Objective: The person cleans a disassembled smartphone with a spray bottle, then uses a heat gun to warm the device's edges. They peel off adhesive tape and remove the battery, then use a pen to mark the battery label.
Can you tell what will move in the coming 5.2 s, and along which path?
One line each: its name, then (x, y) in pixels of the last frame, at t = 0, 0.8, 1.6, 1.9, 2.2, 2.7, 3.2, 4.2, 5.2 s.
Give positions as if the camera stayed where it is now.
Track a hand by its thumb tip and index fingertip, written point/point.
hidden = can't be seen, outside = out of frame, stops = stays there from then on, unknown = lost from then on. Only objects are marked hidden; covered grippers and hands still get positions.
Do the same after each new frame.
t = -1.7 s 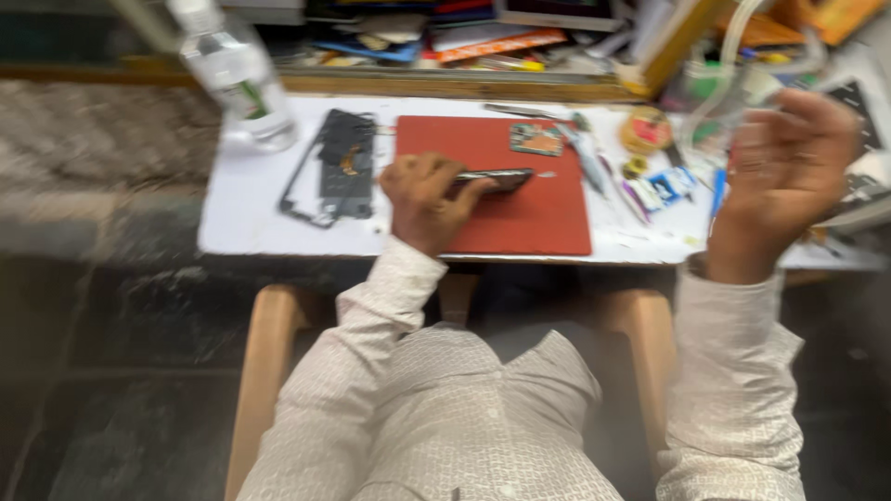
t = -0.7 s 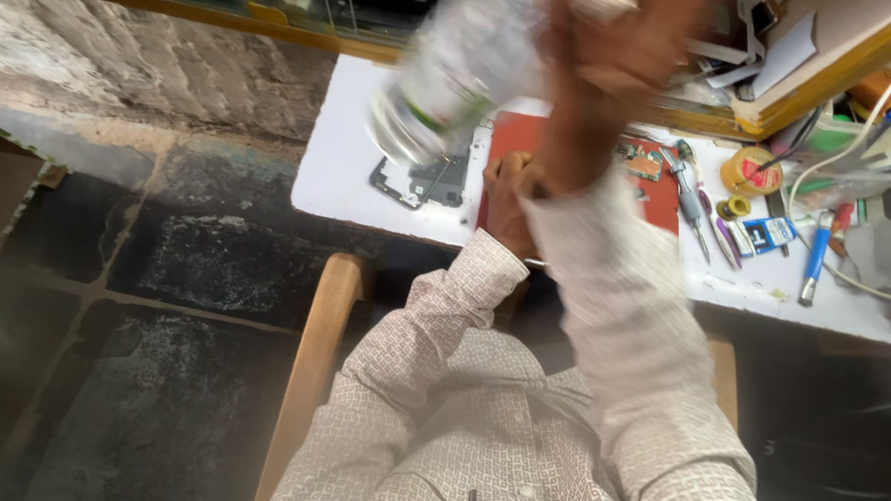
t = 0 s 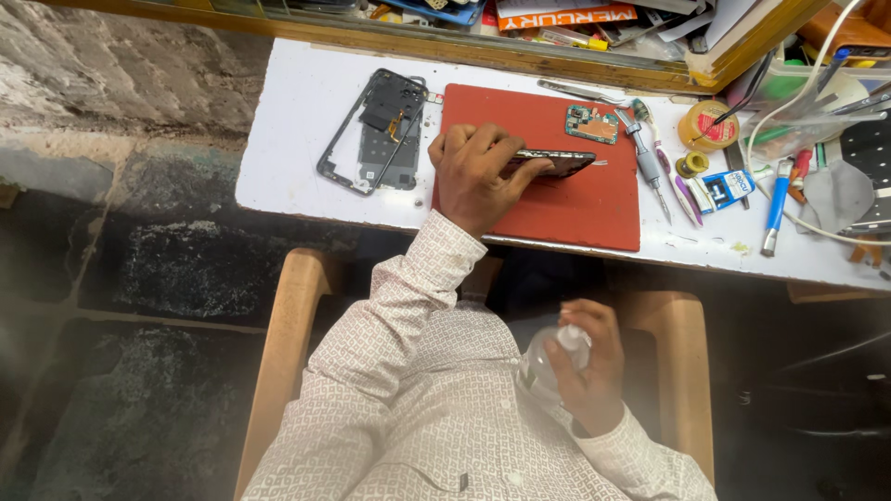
opened smartphone with battery: (540, 161) (539, 162) (540, 164) (538, 161) (537, 163) (532, 156) (528, 154) (515, 153) (516, 153)
clear plastic spray bottle: (550, 366) (546, 363) (571, 284) (548, 265) (571, 261) (565, 263) (563, 259) outside outside
left hand: (548, 168)/(520, 151) (544, 167)/(518, 151) (547, 170)/(520, 154) (543, 169)/(521, 154) (548, 170)/(520, 153) (536, 158)/(519, 140) (532, 154)/(517, 136) (522, 143)/(495, 132) (516, 154)/(499, 133)
right hand: (552, 343)/(565, 317) (559, 353)/(578, 320) (576, 230)/(596, 193) (539, 193)/(551, 158) (575, 185)/(589, 151) (571, 190)/(587, 155) (567, 179)/(581, 147) outside outside

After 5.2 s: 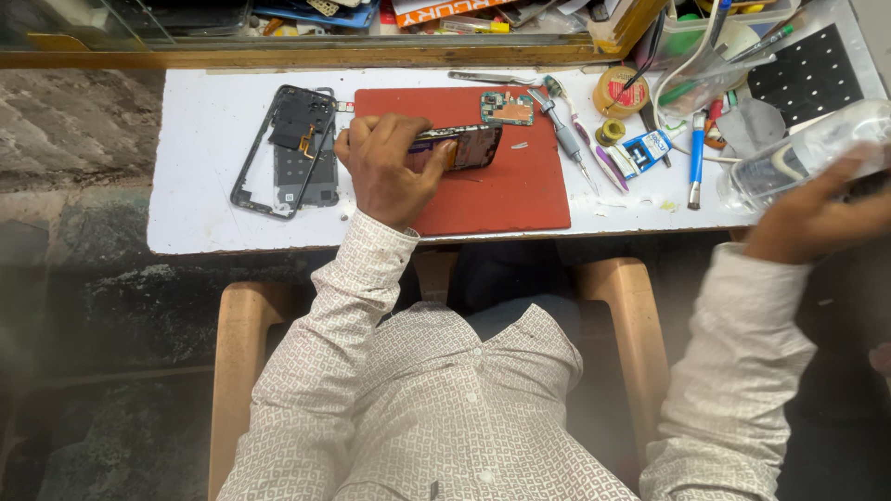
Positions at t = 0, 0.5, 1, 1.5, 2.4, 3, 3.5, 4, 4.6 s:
opened smartphone with battery: (448, 147) (451, 148) (459, 150) (468, 154) (454, 153) (426, 152) (423, 152) (456, 153) (474, 159)
clear plastic spray bottle: (814, 153) (793, 166) stops
black heat gun with hose: hidden hidden hidden hidden hidden outside outside (802, 243) (597, 257)
left hand: (448, 148)/(427, 130) (454, 147)/(428, 131) (463, 152)/(436, 135) (474, 158)/(447, 142) (458, 157)/(430, 143) (429, 158)/(404, 142) (425, 158)/(399, 141) (462, 160)/(431, 145) (476, 166)/(455, 149)
right hand: (866, 140)/(881, 123) (569, 182)/(571, 176) (522, 150)/(530, 143) (544, 126)/(544, 118) (577, 153)/(576, 150) outside unknown

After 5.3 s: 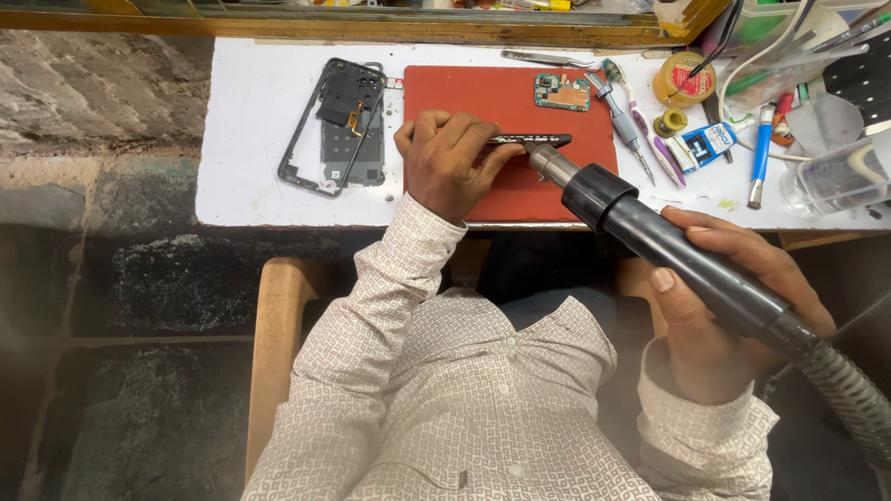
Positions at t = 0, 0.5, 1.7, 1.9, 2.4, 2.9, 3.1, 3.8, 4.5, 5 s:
opened smartphone with battery: (515, 141) (514, 141) (512, 140) (512, 138) (503, 133) (494, 129) (495, 129) (489, 119) (512, 133) (512, 133)
black heat gun with hose: (665, 248) (667, 246) (642, 235) (639, 232) (653, 219) (604, 202) (605, 201) (648, 204) (465, 156) (454, 144)
left hand: (519, 153)/(494, 133) (518, 153)/(493, 135) (512, 149)/(494, 131) (510, 150)/(492, 130) (499, 130)/(486, 105) (492, 118)/(484, 99) (493, 119)/(485, 99) (504, 112)/(474, 84) (480, 133)/(445, 93) (472, 124)/(451, 109)
right hand: (656, 261)/(698, 236) (652, 258)/(694, 226) (635, 249)/(671, 214) (632, 249)/(669, 211) (648, 240)/(692, 209) (602, 226)/(635, 199) (602, 223)/(633, 194) (655, 269)/(693, 236) (442, 224)/(503, 159) (701, 361)/(767, 312)

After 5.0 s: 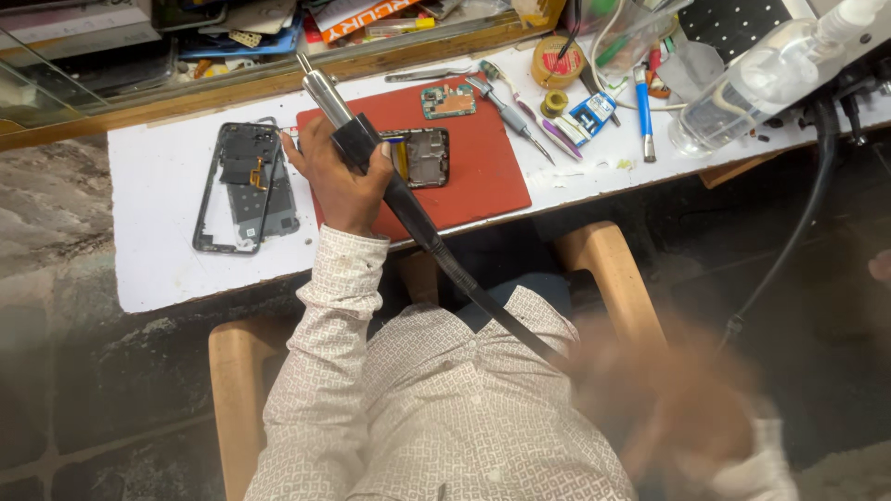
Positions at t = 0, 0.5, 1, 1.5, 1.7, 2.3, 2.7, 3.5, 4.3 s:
clear plastic spray bottle: (752, 90) (752, 90) hidden hidden hidden hidden (638, 110) hidden (682, 105)
black heat gun with hose: (379, 170) (386, 171) (395, 166) (404, 168) (405, 168) (404, 168) (394, 172) stops
left hand: (388, 148)/(365, 139) (397, 155)/(367, 131) (403, 151)/(378, 130) (415, 151)/(387, 135) (415, 149)/(388, 133) (416, 149)/(383, 123) (404, 152)/(375, 133) (403, 155)/(379, 147) (395, 153)/(381, 140)
right hand: (641, 318)/(685, 256) outside (499, 148)/(474, 124) (462, 146)/(432, 118) (453, 156)/(431, 117) (454, 141)/(428, 110) (680, 39)/outside unknown

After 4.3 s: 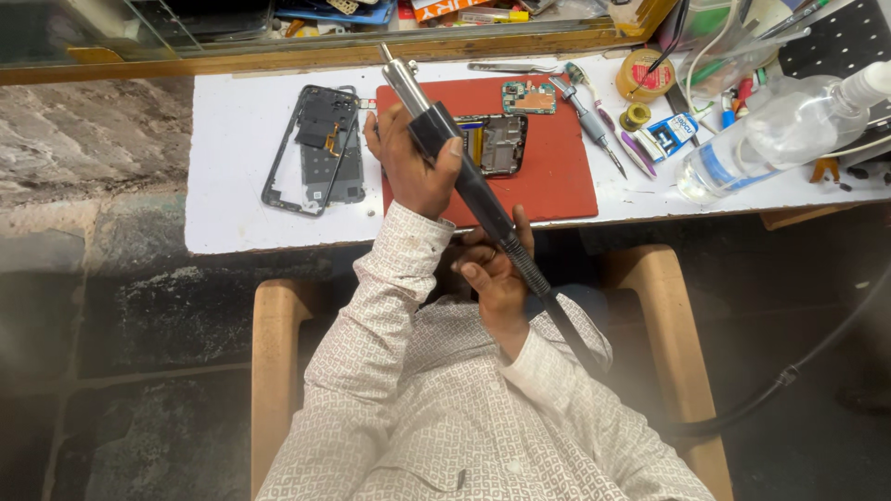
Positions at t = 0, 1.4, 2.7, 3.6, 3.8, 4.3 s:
black heat gun with hose: (454, 160) (597, 201) (591, 196) (571, 222) stops
left hand: (460, 140)/(445, 126) (484, 135)/(444, 133) (486, 147)/(449, 137) (475, 148)/(460, 133) stops
right hand: (464, 260)/(512, 207) (628, 225)/(634, 199) (622, 211)/(626, 187) (595, 251)/(610, 221) (599, 250)/(614, 220) (595, 247)/(608, 216)

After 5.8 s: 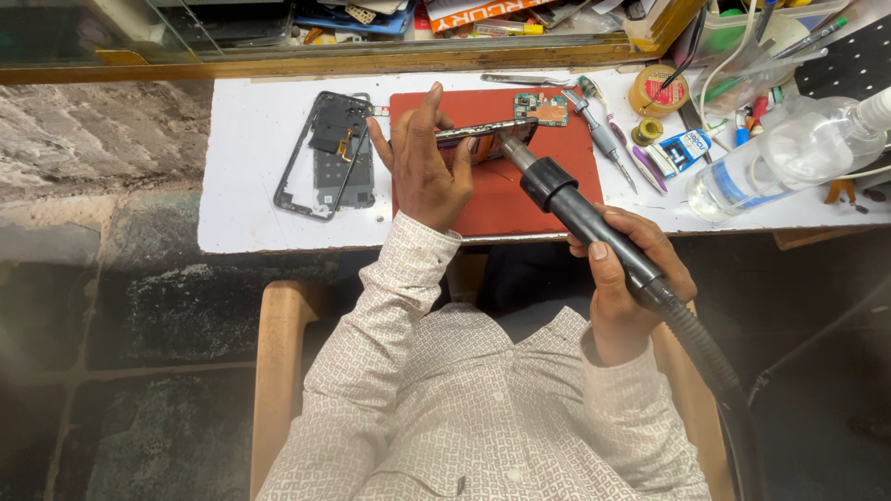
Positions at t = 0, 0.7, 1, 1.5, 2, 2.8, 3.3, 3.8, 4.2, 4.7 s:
opened smartphone with battery: (476, 142) (477, 142) (477, 141) (475, 141) (472, 140) (449, 141) (448, 144) (460, 142) (461, 133) (432, 121)
black heat gun with hose: (579, 214) (570, 215) (561, 217) (560, 216) (562, 216) hidden hidden hidden hidden hidden
left hand: (468, 144)/(435, 87) (471, 145)/(437, 90) (471, 146)/(437, 90) (466, 147)/(437, 90) (461, 150)/(434, 90) (428, 147)/(406, 89) (427, 151)/(403, 95) (441, 143)/(438, 113) (438, 139)/(433, 120) (413, 129)/(404, 115)

